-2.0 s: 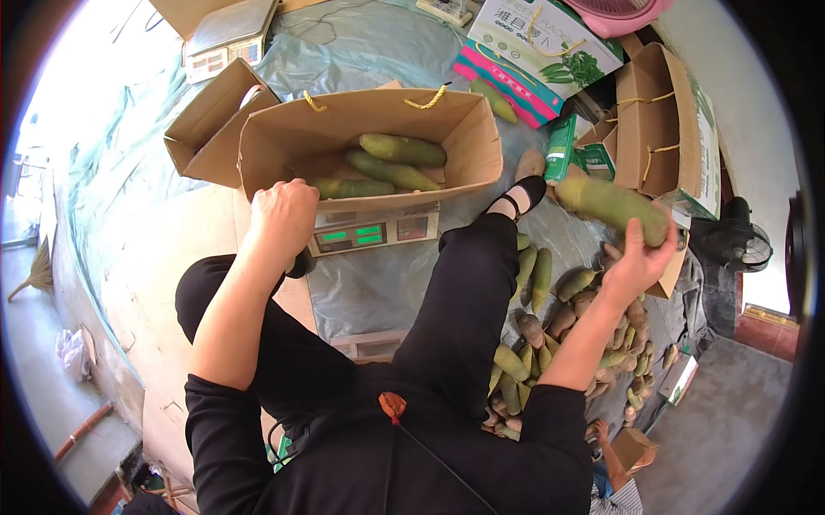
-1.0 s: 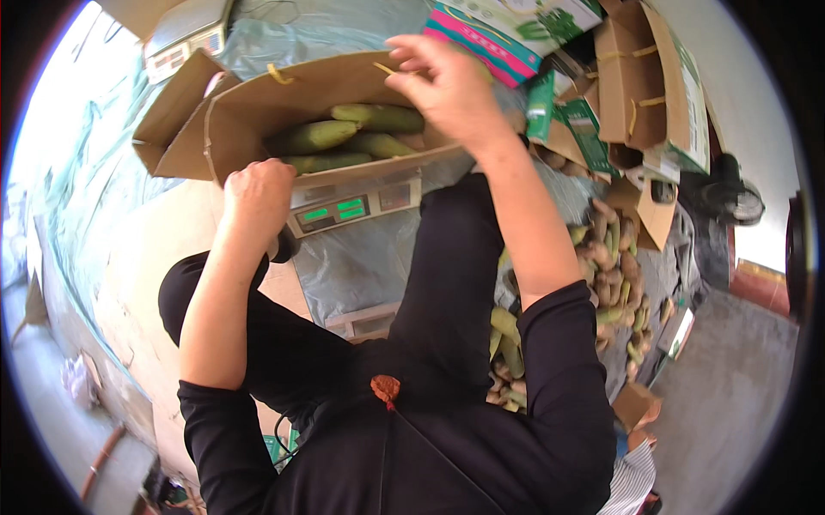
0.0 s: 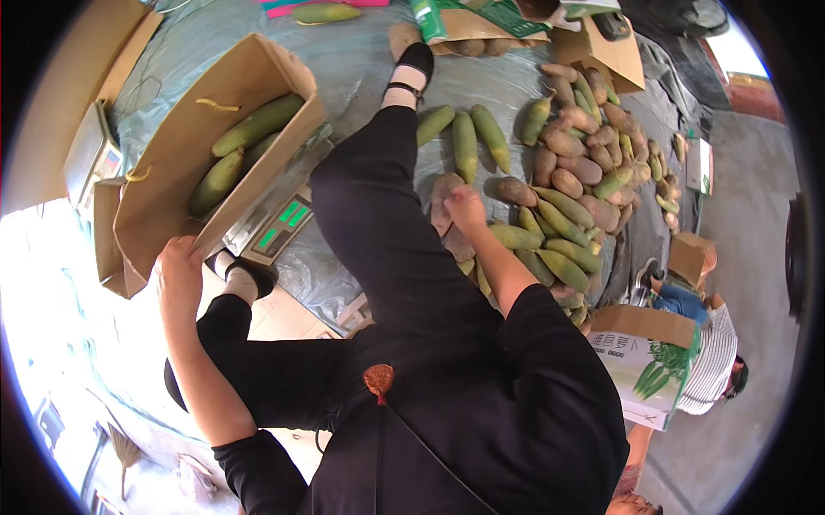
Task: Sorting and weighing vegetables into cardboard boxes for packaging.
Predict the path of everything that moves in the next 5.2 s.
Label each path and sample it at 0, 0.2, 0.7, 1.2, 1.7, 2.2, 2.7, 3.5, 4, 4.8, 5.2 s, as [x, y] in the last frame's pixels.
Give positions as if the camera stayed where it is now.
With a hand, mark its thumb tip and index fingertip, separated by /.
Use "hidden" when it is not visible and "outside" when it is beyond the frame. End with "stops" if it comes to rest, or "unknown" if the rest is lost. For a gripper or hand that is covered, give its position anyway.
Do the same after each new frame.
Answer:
large brown sweet potato: [443, 202] [443, 202] [454, 169] [462, 140] [286, 17] [267, 149] stops
pale green radish: [513, 237] [513, 237] [513, 237] [513, 237] [513, 237] [513, 237] [513, 237] [496, 202] [316, 64] [229, 195] [229, 195]
left hand: [195, 252]/[194, 248] [201, 246]/[201, 241] [209, 247]/[205, 245] [207, 246]/[206, 247] [209, 245]/[206, 246] [206, 248]/[201, 248] [201, 247]/[198, 243] [210, 245]/[208, 242] [205, 245]/[210, 244] [204, 244]/[209, 227] [383, 499]/[385, 498]
right hand: [442, 206]/[449, 196] [451, 190]/[468, 179] [446, 199]/[470, 198] [448, 157]/[470, 143] [285, 60]/outside [349, 62]/[348, 52] [470, 222]/[475, 207] [508, 203]/[509, 185] [502, 42]/[521, 10] [444, 163]/[441, 160] [447, 212]/[446, 212]

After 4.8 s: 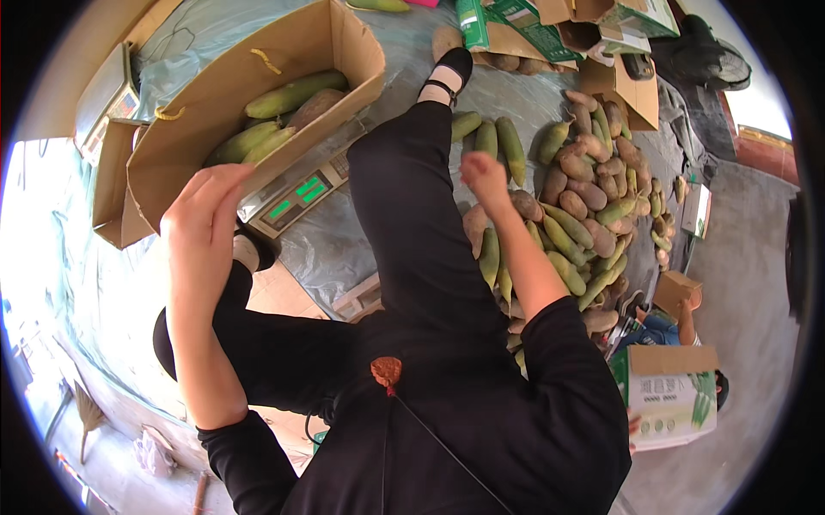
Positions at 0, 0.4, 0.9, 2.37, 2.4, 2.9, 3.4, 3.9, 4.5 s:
long green radish: [464, 125] [464, 125] [464, 125] [487, 109] [488, 100] [271, 62] [255, 118] stops
left hand: [236, 193]/[244, 177] [460, 471]/[475, 464] [280, 215]/[291, 185] [217, 195]/[216, 181] [218, 196]/[217, 181] [226, 198]/[225, 186] [221, 199]/[219, 185] [227, 179]/[225, 162] [229, 179]/[228, 162]
right hand: [465, 165]/[462, 161] [455, 213]/[454, 213] [433, 170]/[430, 166] [490, 143]/[489, 136] [491, 132]/[492, 121] [323, 64]/[309, 26] [455, 114]/[456, 99] [449, 232]/[448, 230] [446, 234]/[445, 227]

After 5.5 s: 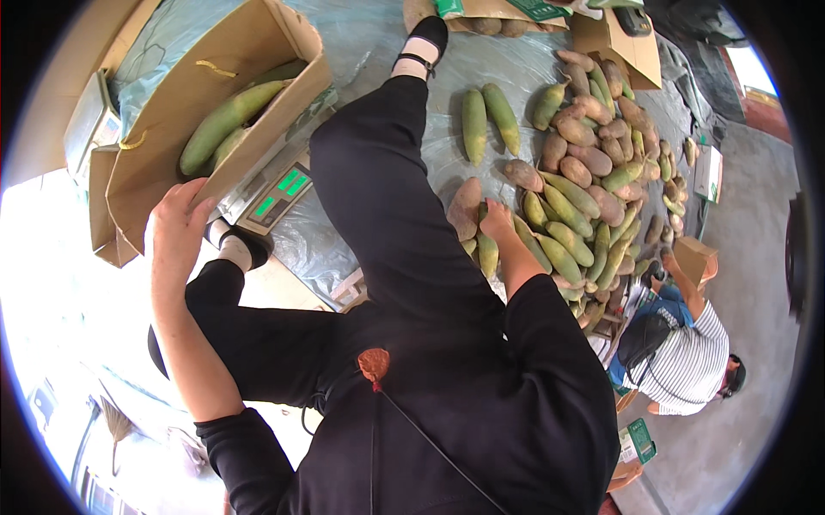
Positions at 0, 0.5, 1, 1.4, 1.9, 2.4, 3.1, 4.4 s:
cardboard box with yellow handles: [219, 125] [219, 125] [217, 123] [196, 132] [146, 300] [259, 372] [257, 362] hidden
left hand: [206, 202]/[204, 183] [160, 201]/[153, 181] [148, 218]/[153, 237] [147, 236]/[153, 236] [165, 384]/[165, 379] [258, 419]/[260, 423] [252, 298]/[234, 292] [206, 308]/[202, 302]
right hand: [489, 218]/[488, 198] [474, 145]/[476, 140] [305, 36]/[333, 25] [272, 26]/[285, 20] [129, 239]/[132, 229] [225, 324]/[222, 315] [239, 84]/[248, 82] outside

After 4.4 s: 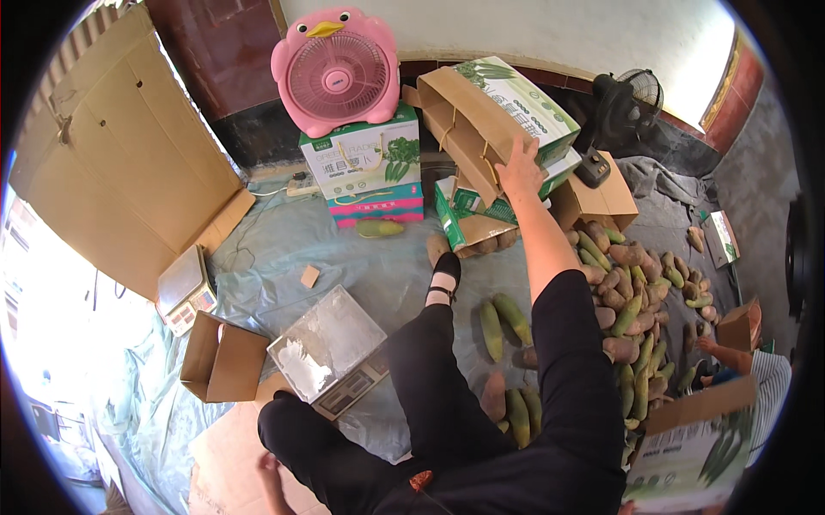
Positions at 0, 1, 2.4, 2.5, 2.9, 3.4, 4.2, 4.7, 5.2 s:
cardboard box with yellow handles: [496, 122] [363, 238] [314, 328] [313, 327] [311, 330] [311, 327] [305, 339] [315, 336] [317, 334]
reddish sweet potato: [494, 395] [494, 395] [494, 395] [494, 395] [491, 375] [486, 348] [322, 334] [335, 335] [335, 335]
left hand: [274, 455]/[271, 450] [300, 269]/[330, 252] [296, 379]/[298, 361] [296, 380]/[297, 365] [296, 386]/[298, 377] stops
right hand: [502, 166]/[524, 136] [444, 170]/[428, 156] [498, 378]/[504, 377] [498, 385]/[510, 380] [482, 399]/[497, 382] [480, 362]/[495, 341] [336, 342]/[322, 326] [371, 292]/[365, 277] [493, 377]/[506, 359]

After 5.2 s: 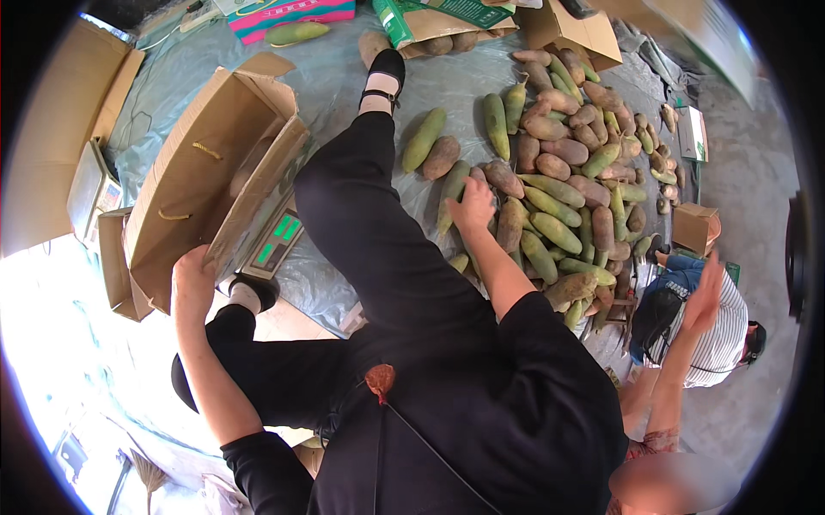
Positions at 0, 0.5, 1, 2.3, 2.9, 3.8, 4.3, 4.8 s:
long reddish sweet potato: [503, 180] [479, 193] [472, 145] [245, 194] stops
green and white printed box: [696, 39] [696, 39] [696, 39] [696, 39] [368, 27] [373, 17] [357, 28] [299, 17]
right hand: [449, 202]/[463, 180] [468, 201]/[495, 196] [478, 150]/[482, 128] [292, 15]/outside outside outside outside outside

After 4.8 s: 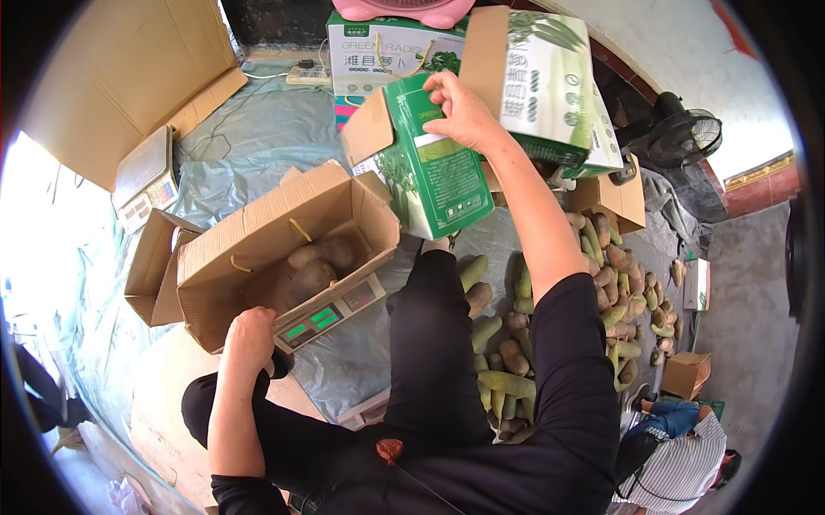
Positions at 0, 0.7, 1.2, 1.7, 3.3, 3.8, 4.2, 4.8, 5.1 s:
green and white printed box: [419, 157] [306, 146] stops
green and white printed box: [528, 84] [479, 122] [471, 131] [488, 140] [590, 131] [580, 77] [564, 78] hidden hidden
right hand: [429, 129]/[432, 90] [426, 159]/[426, 143] [512, 95]/[527, 82] [559, 158]/[572, 145] [661, 225]/[655, 222] [615, 118]/[613, 115] [582, 122]/[588, 118] [484, 281]/[485, 276] [491, 346]/[497, 343]

